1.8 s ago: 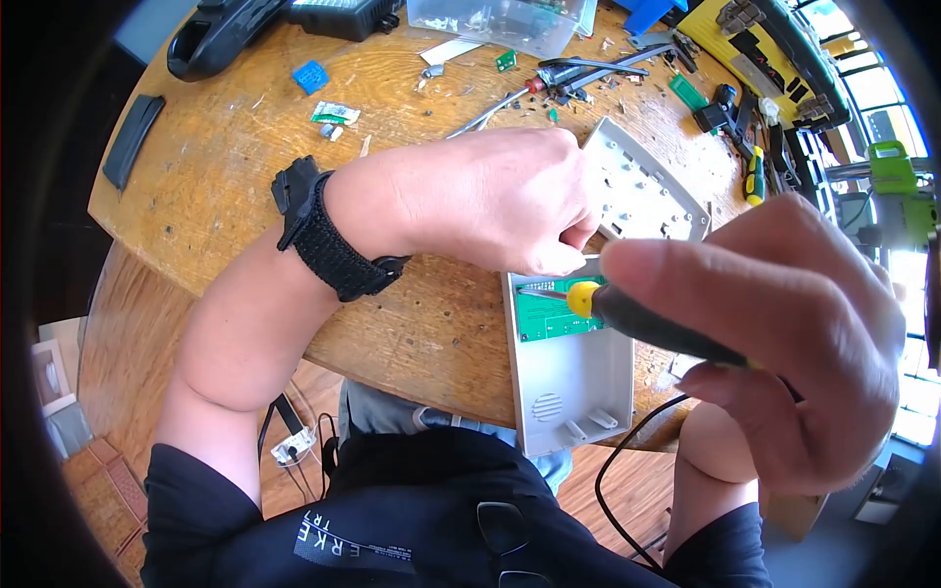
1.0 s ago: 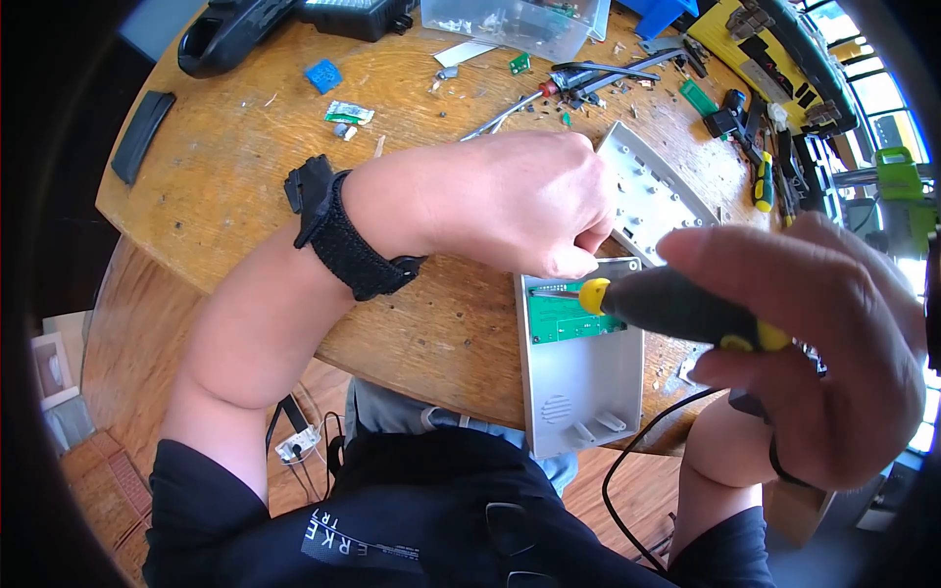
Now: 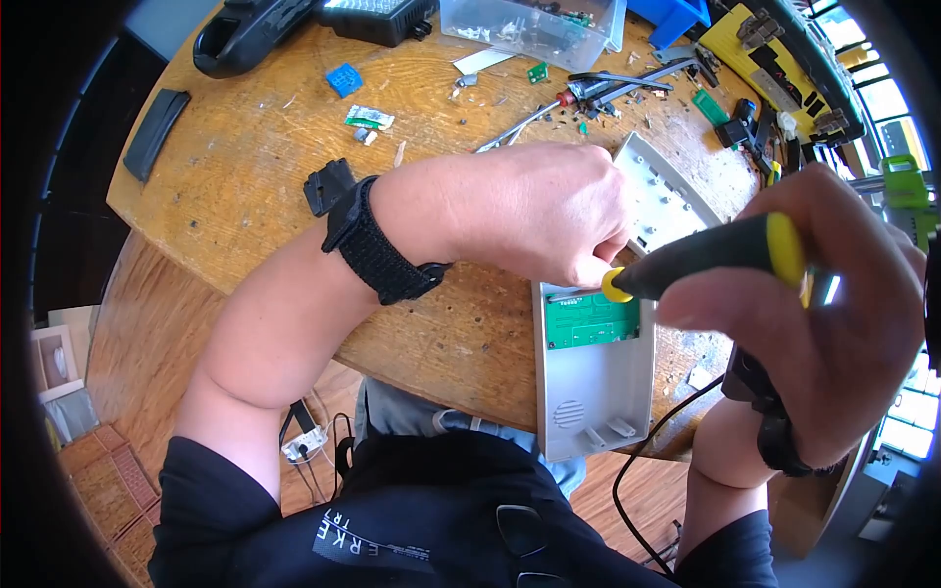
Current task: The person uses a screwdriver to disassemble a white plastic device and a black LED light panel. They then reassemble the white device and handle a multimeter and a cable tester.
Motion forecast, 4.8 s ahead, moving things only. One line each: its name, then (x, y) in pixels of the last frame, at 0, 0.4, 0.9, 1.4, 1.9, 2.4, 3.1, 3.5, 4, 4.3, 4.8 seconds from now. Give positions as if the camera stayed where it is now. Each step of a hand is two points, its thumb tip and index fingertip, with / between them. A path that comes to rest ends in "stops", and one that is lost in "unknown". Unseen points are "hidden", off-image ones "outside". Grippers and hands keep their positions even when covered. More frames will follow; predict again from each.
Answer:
green and yellow screwdriver: (676, 268) (665, 324) (664, 334) (684, 280) (864, 233) (756, 212) stops
white plastic housing with green circuit board: (594, 363) (597, 365) (597, 364) (586, 372) (591, 379) (682, 389) (739, 419) stops
white plastic back cover: (665, 198) (665, 198) (665, 198) (665, 198) (665, 198) (665, 198) (665, 198) (740, 160) (805, 246) (755, 273) (665, 326)
left hand: (585, 261)/(579, 249) (593, 267)/(581, 255) (589, 256)/(578, 243) (590, 273)/(576, 250) (595, 268)/(583, 256) (621, 250)/(606, 235) (605, 245)/(631, 225) (636, 140)/(642, 132) (730, 243)/(717, 231) (683, 209)/(660, 207) (649, 218)/(634, 200)
right hand: (767, 379)/(795, 259) (660, 474)/(676, 263) (652, 427)/(703, 289) (672, 313)/(731, 246) (889, 274)/(886, 259) (772, 244)/(791, 236) (787, 243)/(793, 244) (806, 240)/(804, 242) (814, 286)/(787, 241) (786, 277)/(750, 265) (704, 336)/(669, 301)

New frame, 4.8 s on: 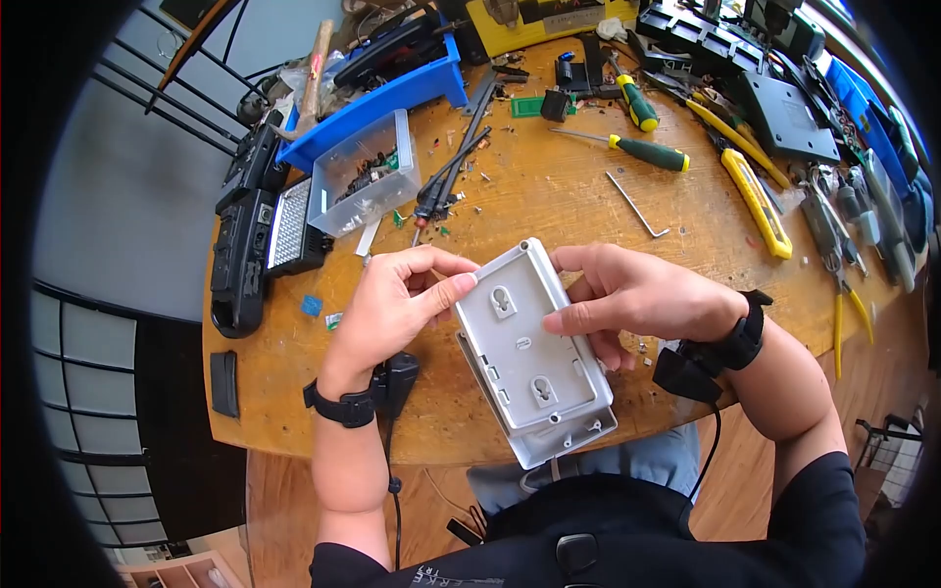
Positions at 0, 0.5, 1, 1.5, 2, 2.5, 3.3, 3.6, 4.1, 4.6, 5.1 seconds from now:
white plastic housing with green circuit board: (547, 412) (547, 412) (533, 377) (540, 380) (546, 382) (563, 395) (557, 287) (527, 192) (510, 269) (450, 220) (479, 240)
white plastic back cover: (531, 337) (529, 360) (530, 370) (538, 377) (543, 379) (543, 381) (528, 270) (532, 258) (535, 320) (510, 277) (501, 235)
left hand: (469, 277)/(471, 266) (473, 306)/(466, 302) (473, 326)/(464, 316) (478, 337)/(471, 329) (484, 349)/(474, 340) (462, 406)/(452, 390) (545, 344)/(457, 255) (532, 326)/(456, 217) (510, 368)/(441, 252) (444, 317)/(403, 239) (371, 269)/(410, 203)
right hand: (553, 325)/(541, 310) (551, 340)/(529, 295) (548, 350)/(534, 294) (554, 356)/(536, 290) (562, 350)/(543, 293) (564, 357)/(538, 294) (570, 268)/(540, 161) (596, 306)/(561, 170) (578, 330)/(549, 211) (591, 373)/(559, 201) (581, 305)/(556, 204)

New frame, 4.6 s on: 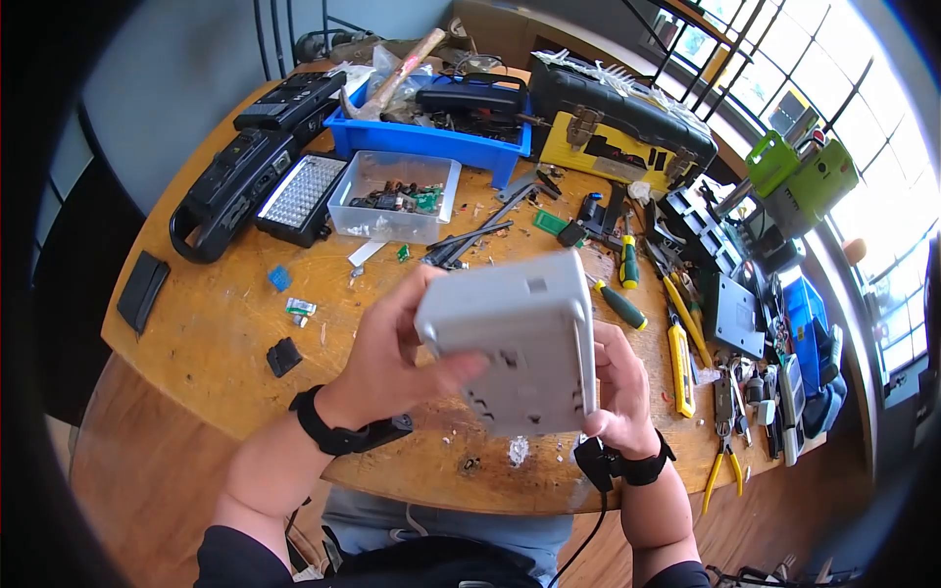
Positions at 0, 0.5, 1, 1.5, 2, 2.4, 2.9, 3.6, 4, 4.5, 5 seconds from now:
white plastic housing with green circuit board: (507, 301) (525, 326) (535, 304) (542, 307) (489, 350) (481, 372) (476, 399) stops
white plastic back cover: (518, 360) (525, 331) (535, 307) (543, 311) (494, 354) (487, 374) (481, 400) stops
metal hex key: (592, 336) (592, 336) (592, 336) (592, 336) (592, 336) (592, 336) (592, 336) (591, 338) (691, 348) hidden hidden
left hand: (488, 373)/(471, 297) (469, 316)/(476, 268) (458, 303)/(492, 284) (463, 313)/(491, 284) (455, 289)/(470, 283) (464, 333)/(473, 318) (468, 365)/(477, 347) (463, 314)/(461, 323) (410, 245)/(429, 264) (391, 230)/(418, 240) (387, 221)/(416, 230)
right hand: (571, 445)/(571, 322) (578, 401)/(567, 323) (558, 428)/(571, 309) (563, 418)/(583, 305) (560, 394)/(527, 355) (581, 335)/(571, 337) (666, 304)/(671, 312) (605, 373)/(610, 365) (724, 355)/(728, 348) (746, 390)/(748, 392) (698, 351)/(707, 352)

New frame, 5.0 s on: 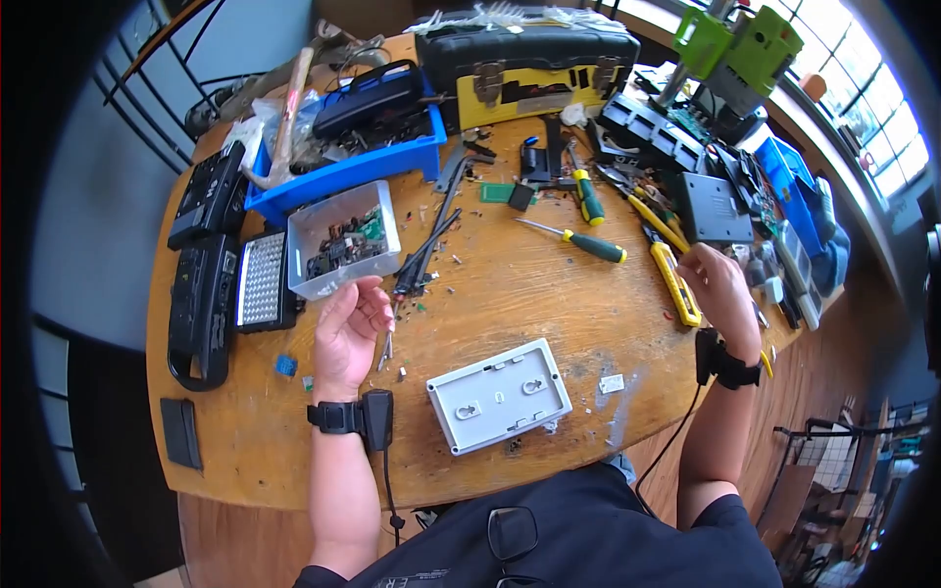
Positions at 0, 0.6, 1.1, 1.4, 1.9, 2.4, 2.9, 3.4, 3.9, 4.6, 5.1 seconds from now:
green and yellow screwdriver: (579, 241) (568, 226) (532, 231) (529, 233) (572, 222) (588, 211) (611, 211) (675, 256) (665, 264) stops
left hand: (344, 287)/(373, 279) (336, 288)/(369, 279) (324, 290)/(362, 275) (329, 290)/(362, 275) (399, 311)/(406, 302) (452, 293)/(455, 279) (469, 303)/(466, 300) (527, 385)/(530, 365) (535, 385)/(555, 348) (546, 385)/(571, 346) (538, 387)/(562, 355)
right hand: (684, 270)/(693, 268) (604, 228)/(607, 212) (572, 221)/(569, 209) (570, 226)/(567, 213) (620, 203)/(606, 203) (647, 199)/(635, 208) (675, 201)/(648, 195) (714, 225)/(683, 207) (719, 228)/(690, 209) (689, 267)/(709, 227) (731, 228)/(700, 204)

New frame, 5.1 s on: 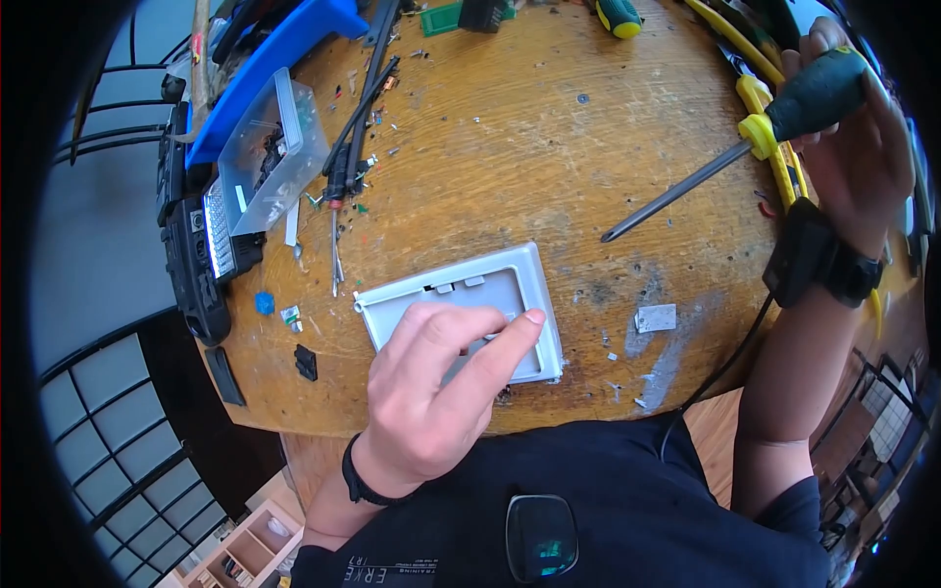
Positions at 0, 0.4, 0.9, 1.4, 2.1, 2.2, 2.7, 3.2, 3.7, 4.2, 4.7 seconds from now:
green and yellow screwdriver: (776, 122) (772, 128) (779, 129) (770, 127) (756, 131) (749, 133) (631, 202) (640, 217) (658, 206) (646, 198) (599, 185)
white plastic housing with green circuit board: (462, 298) (462, 298) (461, 316) (480, 320) (483, 319) (483, 319) (479, 315) (504, 308) (521, 303) (538, 298) (537, 281)
white plastic back cover: (466, 304) (466, 304) (457, 329) (478, 327) (478, 328) (478, 328) (470, 322) (499, 328) (510, 313) (526, 307) (540, 320)
left hand: (495, 350)/(525, 307) (523, 335)/(534, 323) (413, 324)/(386, 290) (413, 374)/(385, 356) (392, 348)/(387, 343) (392, 351)/(392, 337) (382, 347)/(393, 338) (411, 361)/(405, 329) (428, 368)/(407, 315) (459, 361)/(439, 282) (482, 351)/(437, 258)

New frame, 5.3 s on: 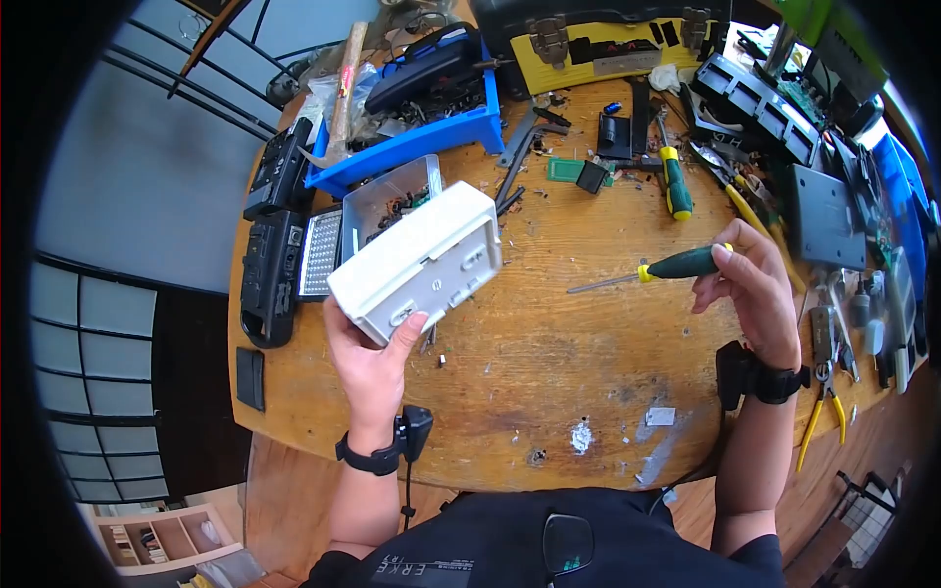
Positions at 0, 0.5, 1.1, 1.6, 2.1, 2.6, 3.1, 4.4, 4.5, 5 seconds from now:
green and yellow screwdriver: (659, 269) (663, 261) (656, 280) (686, 301) stops
white plastic housing with green circuit board: (412, 253) (454, 249) (483, 329) (484, 330) (477, 324) (491, 330) (494, 328) (505, 332) (502, 332) (498, 326)
white plastic back cover: (437, 285) (486, 262) (481, 329) (487, 336) (479, 330) (489, 336) (497, 343) (506, 359) (503, 360) (496, 342)
small screw: hidden hidden hidden hidden (531, 185) (571, 315) (569, 340) (586, 356) (587, 358) (590, 339)
left hand: (422, 314)/(366, 277) (438, 295)/(423, 281) (415, 314)/(441, 287) (448, 321)/(474, 304) (437, 318)/(468, 303) (429, 331)/(457, 293) (441, 349)/(449, 289) (447, 371)/(452, 305) (442, 372)/(451, 304) (431, 354)/(453, 300)
right hand: (720, 244)/(715, 255) (728, 244)/(723, 252) (688, 269)/(696, 274) (549, 196)/(550, 183) (539, 185)/(543, 181) (582, 310)/(582, 297) (594, 367)/(583, 339) (581, 366)/(594, 353) (580, 365)/(601, 356) (647, 327)/(641, 334)

